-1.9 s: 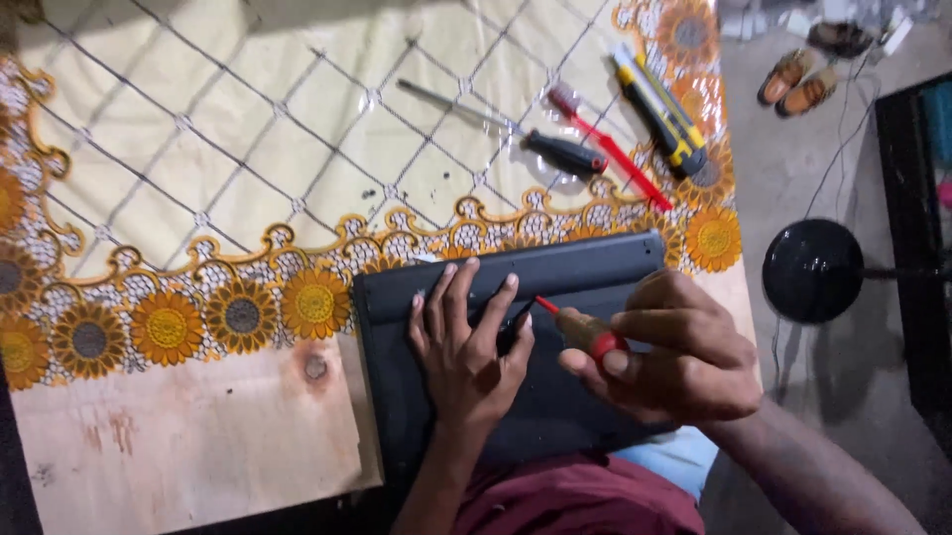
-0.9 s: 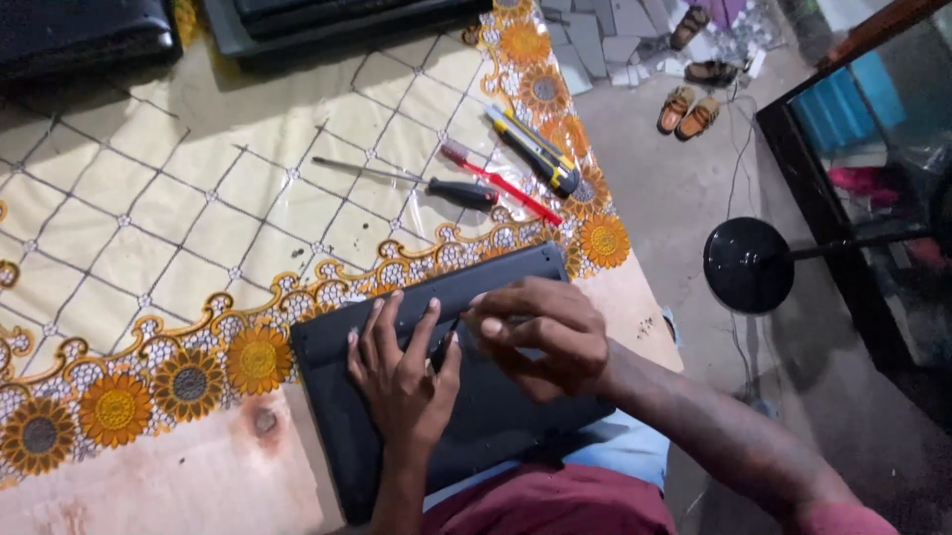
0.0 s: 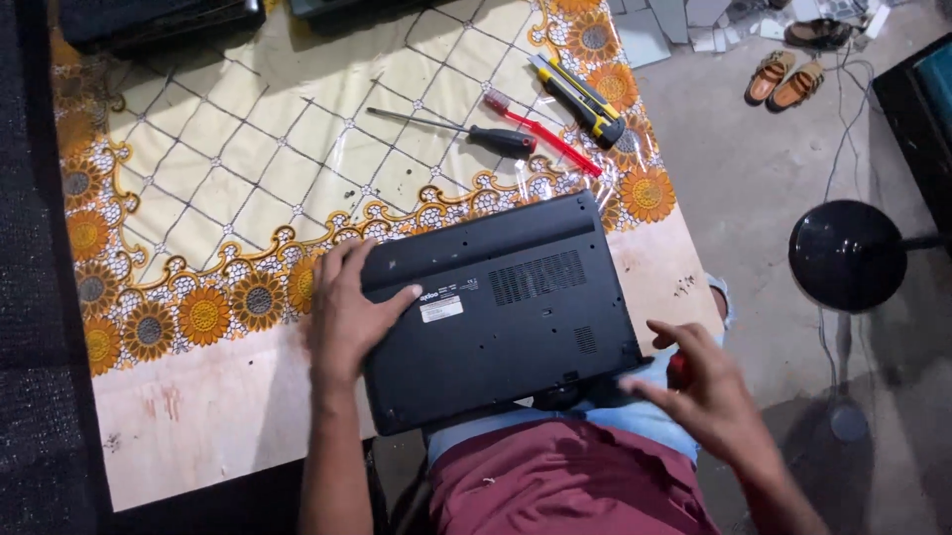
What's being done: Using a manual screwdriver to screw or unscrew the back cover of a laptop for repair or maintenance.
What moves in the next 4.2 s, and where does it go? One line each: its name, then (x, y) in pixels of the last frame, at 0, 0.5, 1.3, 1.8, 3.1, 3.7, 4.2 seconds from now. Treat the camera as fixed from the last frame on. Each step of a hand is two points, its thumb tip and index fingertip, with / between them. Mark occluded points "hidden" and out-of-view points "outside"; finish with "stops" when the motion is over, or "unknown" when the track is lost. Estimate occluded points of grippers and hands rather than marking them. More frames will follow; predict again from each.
black laptop: (498, 312) (507, 309) (496, 296) (489, 291) (512, 308) (541, 332) (535, 328)
red screwdriver with tan grip: (680, 369) (652, 369) (652, 348) (658, 349) (722, 358) (766, 367) (756, 366)
left hand: (415, 293)/(371, 244) (401, 275)/(387, 240) (434, 417)/(364, 375) (429, 414)/(371, 371) (377, 409)/(352, 382) (357, 418)/(334, 392) (383, 416)/(354, 393)
right hand: (626, 389)/(646, 329) (614, 380)/(640, 327) (616, 368)/(636, 320) (605, 364)/(627, 316) (662, 350)/(674, 319) (699, 363)/(716, 319) (692, 362)/(709, 321)

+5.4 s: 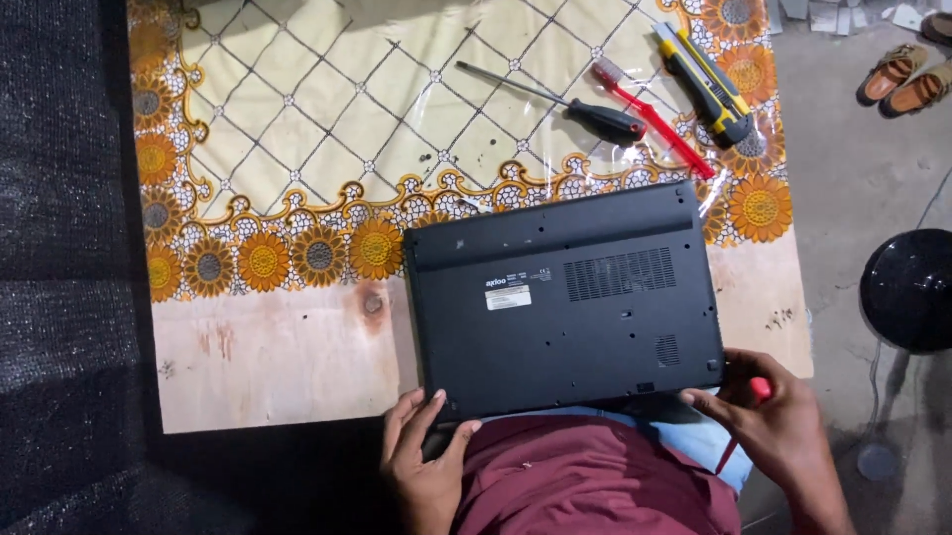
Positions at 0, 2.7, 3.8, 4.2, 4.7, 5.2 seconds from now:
black laptop: (565, 302) (537, 285) stops
red screwdriver with tan grip: (753, 398) hidden (750, 411) (743, 391) (738, 404) (727, 385)
left hand: (478, 428)/(444, 397) (567, 344)/(569, 332) (569, 358)/(572, 351) (567, 358)/(569, 352) (568, 357)/(572, 350) (578, 340)/(580, 331)

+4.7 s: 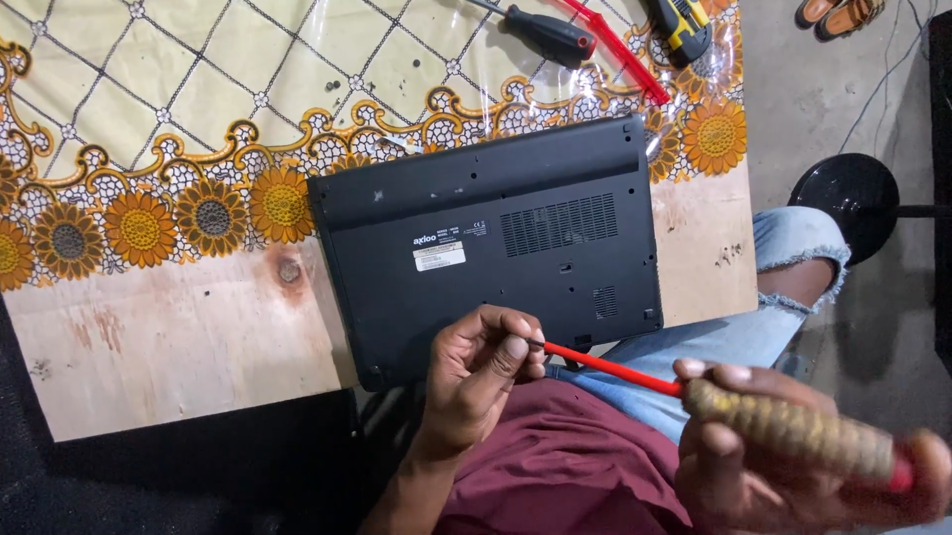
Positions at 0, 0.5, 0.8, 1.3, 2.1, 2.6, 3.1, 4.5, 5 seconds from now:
red screwdriver with tan grip: (721, 404) (710, 382) (716, 372) (725, 377) (743, 385) (709, 396) (684, 400) (649, 442) hidden
left hand: (524, 345)/(529, 336) (534, 319)/(537, 307) (544, 323)/(549, 305) (556, 333)/(559, 302) (513, 353)/(509, 315) (533, 345)/(552, 330) (534, 347)/(550, 333) (565, 344)/(572, 338) (585, 347)/(612, 313)
right hand: (717, 399)/(886, 416) (704, 402)/(848, 413) (706, 393)/(837, 398) (713, 388)/(852, 397) (739, 398)/(789, 373) (694, 415)/(793, 427) (672, 422)/(766, 438) (651, 464)/(679, 460) unknown

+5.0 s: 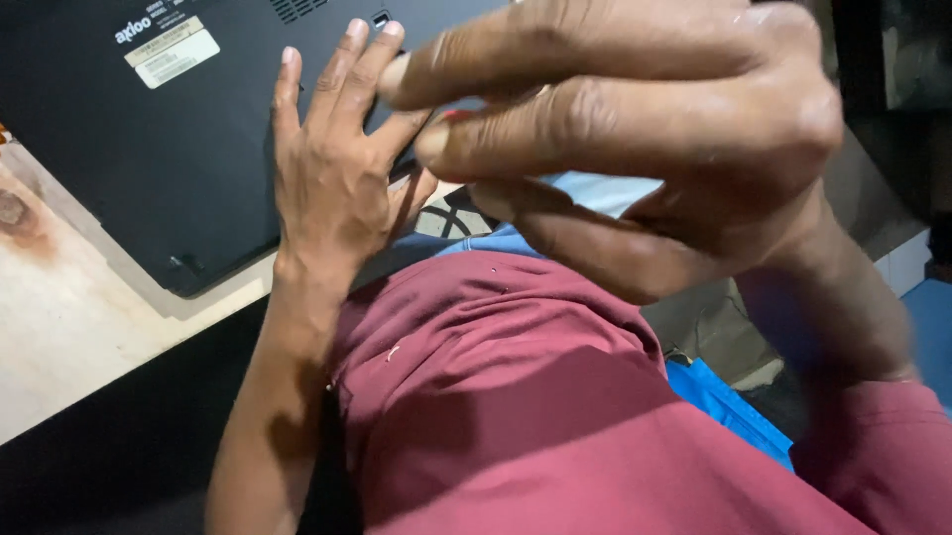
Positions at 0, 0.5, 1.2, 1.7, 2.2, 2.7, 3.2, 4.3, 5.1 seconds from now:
red screwdriver with tan grip: hidden hidden (471, 174) (473, 168) (477, 162) (487, 148) (483, 180) (471, 167) (461, 167)
left hand: (438, 153)/(440, 87) (423, 146)/(427, 89) (420, 149)/(425, 85) (420, 151)/(421, 85) (415, 155)/(416, 86) (414, 155)/(420, 83) (410, 166)/(413, 95) (413, 171)/(411, 101) (415, 178)/(411, 104)

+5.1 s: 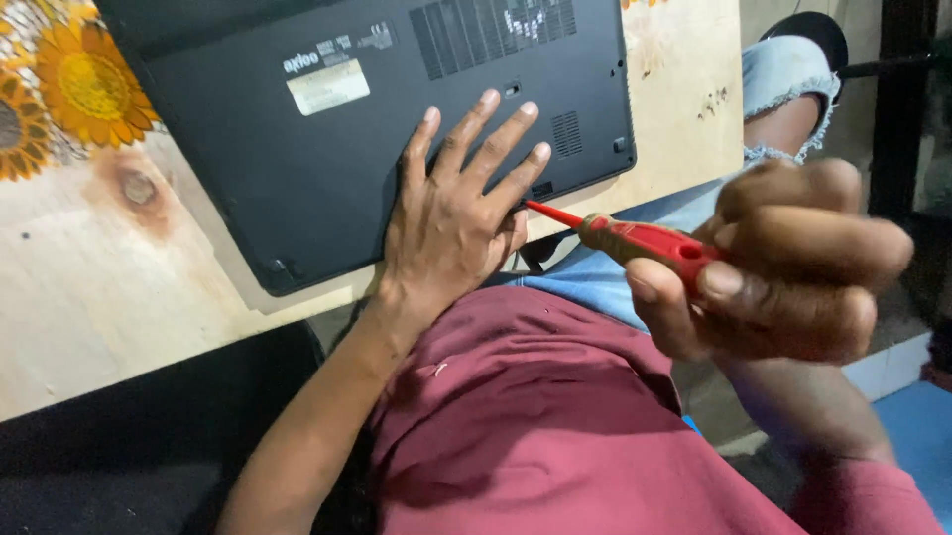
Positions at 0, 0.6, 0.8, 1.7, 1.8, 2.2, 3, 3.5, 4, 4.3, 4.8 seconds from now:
red screwdriver with tan grip: (622, 238) (605, 260) (632, 239) (655, 224) (628, 203) (641, 206) (622, 183) (617, 189) (614, 196) (607, 191) (623, 208)
left hand: (519, 215)/(544, 151) (519, 209)/(548, 142) (516, 206)/(547, 138) (517, 200)/(546, 134) (519, 197)/(548, 132) (514, 193)/(545, 128) (507, 202)/(533, 132) (507, 200)/(531, 130) (504, 200)/(529, 129) stops
right hand: (638, 257)/(717, 288) (606, 335)/(665, 319) (626, 263)/(690, 282) (631, 302)/(676, 270) (653, 288)/(685, 282) (627, 289)/(689, 262) (663, 206)/(734, 211) (629, 216)/(730, 204) (654, 216)/(727, 228) (623, 241)/(711, 211) (565, 200)/(624, 178)

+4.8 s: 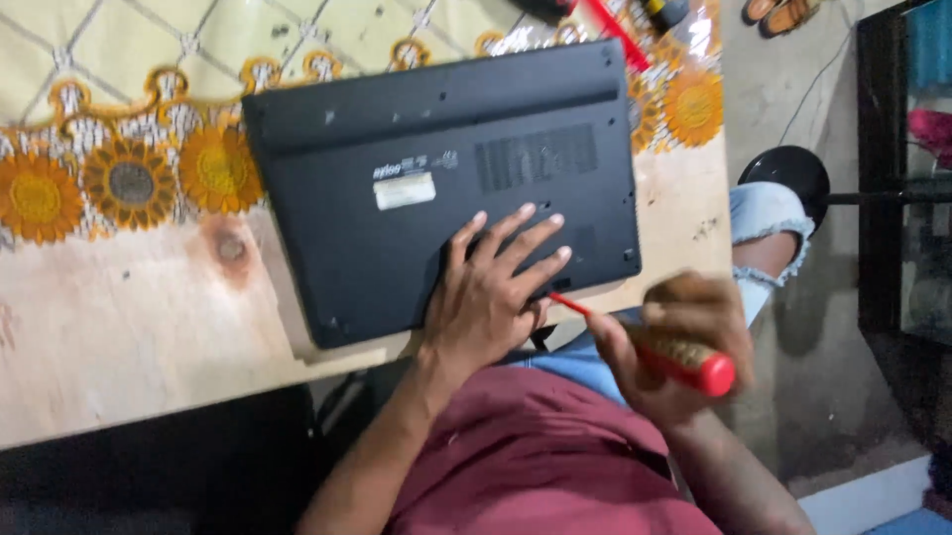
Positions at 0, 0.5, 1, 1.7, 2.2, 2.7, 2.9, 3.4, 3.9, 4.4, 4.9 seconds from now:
black laptop: (449, 190) (449, 190) (449, 190) (449, 190) (472, 217) (479, 219) (490, 225) stops
red screwdriver with tan grip: (647, 343) (685, 305) (718, 315) (782, 334) (730, 329) (698, 322) (697, 318) (697, 316) (695, 315) (697, 310) (689, 312)
left hand: (540, 307)/(566, 256) (543, 307)/(566, 260) (556, 306)/(561, 271) (568, 277)/(588, 261) (288, 124)/(288, 131) (293, 133)/(303, 144) (294, 166)/(302, 165) (232, 118)/(220, 103) (244, 46)/(256, 23) (246, 54)/(253, 37) (273, 82)/(275, 77)
right hand: (599, 328)/(650, 321) (591, 306)/(605, 289) (612, 312)/(627, 293) (686, 306)/(710, 296) (706, 285)/(703, 268) (669, 282)/(677, 267) (672, 285)/(676, 273) (675, 284)/(685, 271) (668, 277)/(682, 268) (667, 273)/(682, 262) (664, 282)/(678, 272)

